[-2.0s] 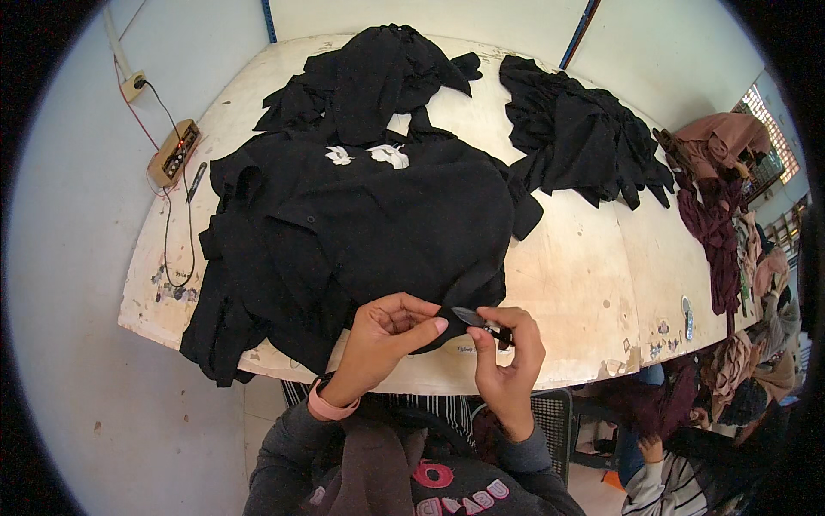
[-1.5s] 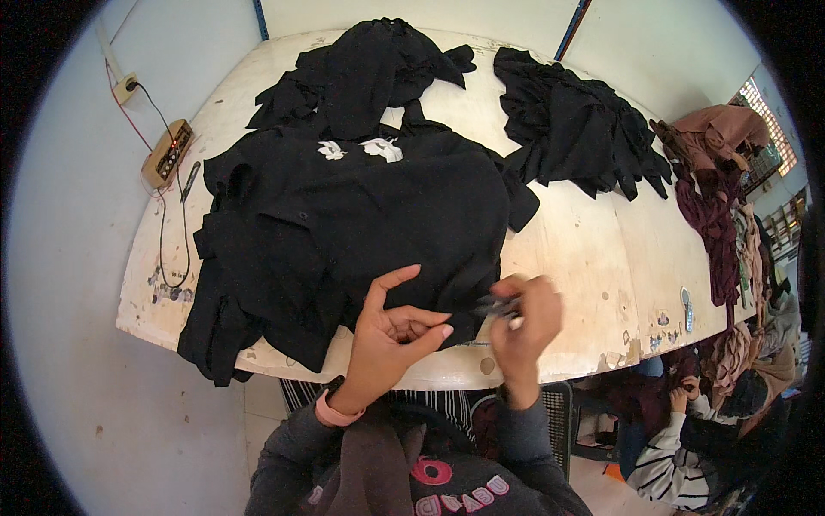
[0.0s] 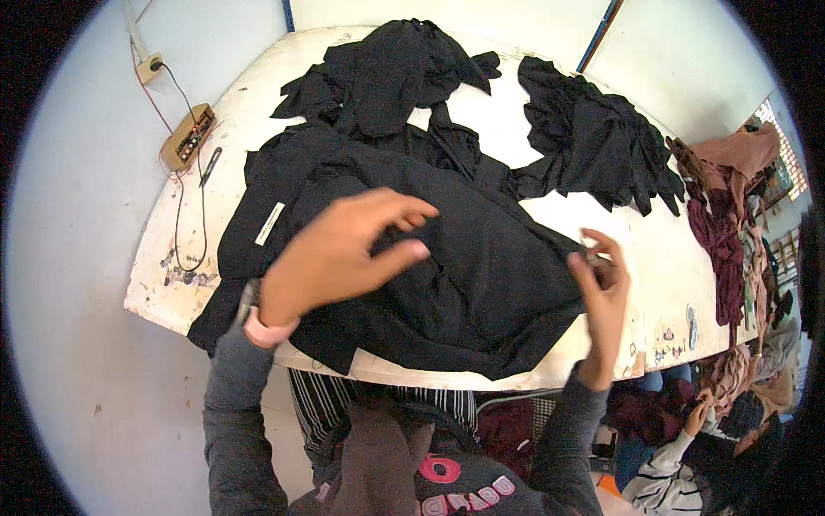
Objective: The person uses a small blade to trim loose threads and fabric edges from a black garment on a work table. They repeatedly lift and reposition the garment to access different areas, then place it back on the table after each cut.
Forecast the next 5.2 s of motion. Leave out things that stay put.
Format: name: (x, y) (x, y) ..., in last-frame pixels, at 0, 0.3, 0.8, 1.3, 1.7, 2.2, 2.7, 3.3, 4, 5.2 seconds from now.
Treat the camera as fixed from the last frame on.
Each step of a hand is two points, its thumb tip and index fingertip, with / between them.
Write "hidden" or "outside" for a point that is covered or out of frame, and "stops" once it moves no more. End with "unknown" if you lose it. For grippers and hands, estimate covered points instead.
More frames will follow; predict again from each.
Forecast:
black thread snips: (594, 262) (499, 297) (490, 315) (408, 325) (404, 322) (767, 304) (704, 346) (619, 382) (444, 360) (535, 251)
black garment with white label: (432, 268) (436, 260) (420, 263) (407, 259) (401, 257) (446, 257) (516, 301) (439, 319) (434, 315) (456, 280)
left hand: (420, 252)/(427, 207) (405, 311)/(412, 262) (399, 333)/(376, 317) (361, 306)/(347, 308) (359, 303)/(347, 303) (302, 259)/(278, 220) (452, 373)/(444, 287) (249, 270)/(240, 244) (342, 251)/(337, 250) (335, 278)/(339, 267)
right hand: (573, 259)/(583, 236) (476, 293)/(477, 284) (468, 313)/(471, 303) (395, 328)/(417, 316) (385, 326)/(402, 313) (753, 266)/(760, 261) (790, 294)/(792, 292) (605, 393)/(601, 366) (425, 363)/(427, 343) (514, 256)/(517, 234)

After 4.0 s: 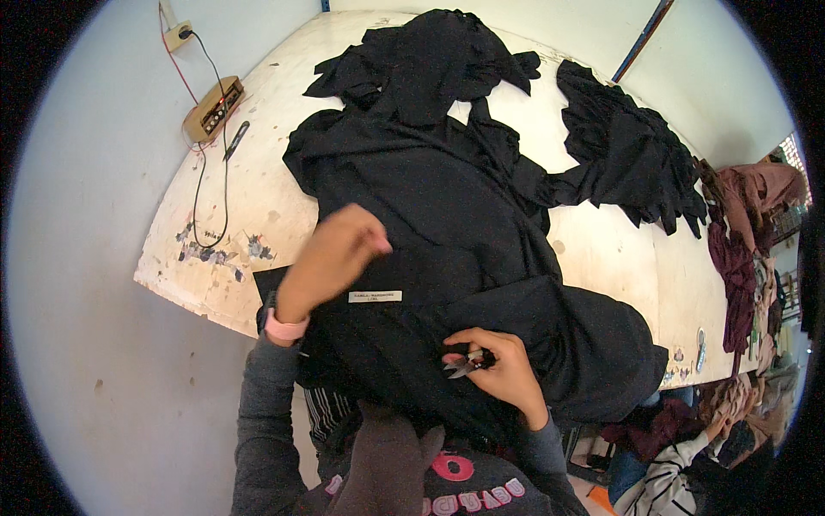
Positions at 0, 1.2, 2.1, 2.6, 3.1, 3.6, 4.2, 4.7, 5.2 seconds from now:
black thread snips: (469, 362) (572, 263) (616, 341) (502, 350) (486, 348) (455, 330) (406, 313) (446, 312) (414, 341)
black garment with white label: (464, 316) (491, 284) (471, 302) (483, 299) (472, 304) (463, 297) (467, 284) (466, 289) (466, 297)
left hand: (379, 242)/(373, 241) (368, 268)/(373, 258) (301, 258)/(288, 233) (441, 346)/(447, 311) (404, 336)/(388, 323) (366, 291)/(360, 298) (354, 295)/(342, 287) (379, 353)/(380, 327) (382, 337)/(391, 337)
right hand: (450, 364)/(454, 344) (550, 265)/(556, 244) (593, 339)/(594, 317) (478, 363)/(486, 335) (464, 366)/(472, 339) (436, 346)/(458, 327) (395, 321)/(424, 311) (422, 336)/(431, 292) (425, 351)/(430, 328)

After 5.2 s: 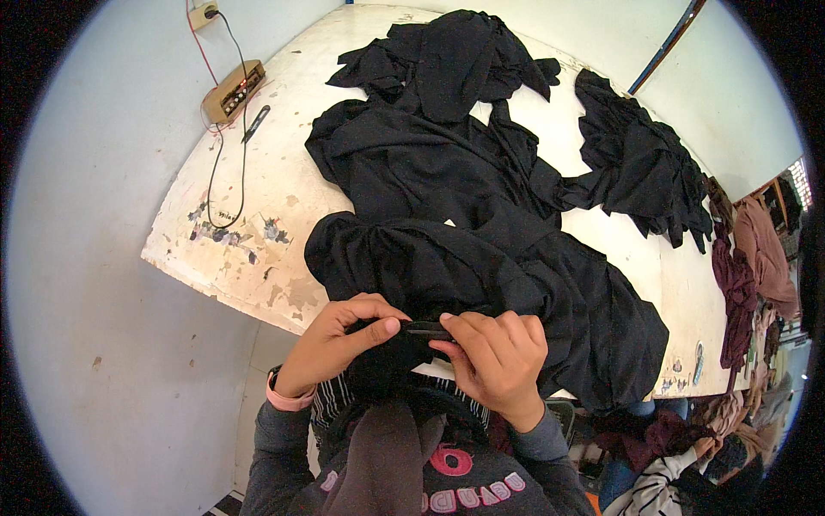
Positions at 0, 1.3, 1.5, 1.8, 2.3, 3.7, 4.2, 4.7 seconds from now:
black thread snips: (431, 332) (536, 257) (452, 287) (445, 401) (745, 356) hidden hidden (531, 324)
black garment with white label: (483, 290) (474, 304) (493, 306) (496, 300) (507, 315) (517, 293) (506, 297) (513, 297)
left hand: (399, 326)/(406, 327) (308, 284)/(358, 243) (315, 310)/(360, 274) (309, 415)/(309, 396) (288, 336)/(288, 304) (456, 286)/(457, 290) (470, 307)/(479, 307) (475, 321)/(491, 325)
right hand: (440, 342)/(449, 319) (475, 270)/(462, 219) (418, 311)/(389, 255) (422, 392)/(422, 374) (739, 318)/(737, 304) (555, 319)/(547, 315) (518, 336)/(516, 334) (521, 331)/(544, 320)

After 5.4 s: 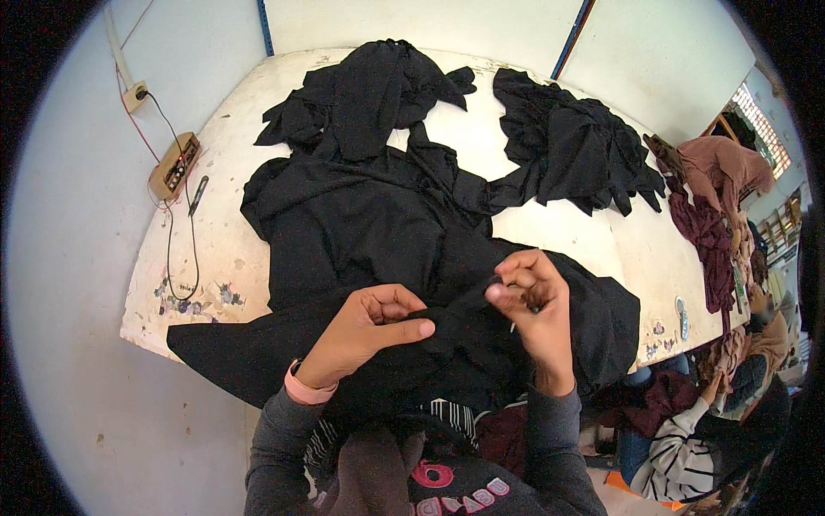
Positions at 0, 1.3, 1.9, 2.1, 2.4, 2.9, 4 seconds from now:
black thread snips: (531, 301) (511, 295) (647, 195) (605, 195) (413, 289) hidden (616, 145)
black garment with white label: (445, 322) (447, 332) (418, 285) (434, 289) (455, 304) (443, 293) (450, 264)
left hand: (428, 326)/(427, 313) (406, 322)/(411, 301) (201, 261)/(196, 256) (266, 260)/(258, 228) (392, 311)/(355, 249) (367, 321)/(327, 325) (299, 270)/(330, 264)
right hand: (488, 294)/(497, 270) (494, 288)/(496, 276) (633, 178)/(635, 182) (601, 199)/(605, 175) (390, 304)/(376, 276) (505, 116)/(502, 125) (614, 154)/(623, 130)

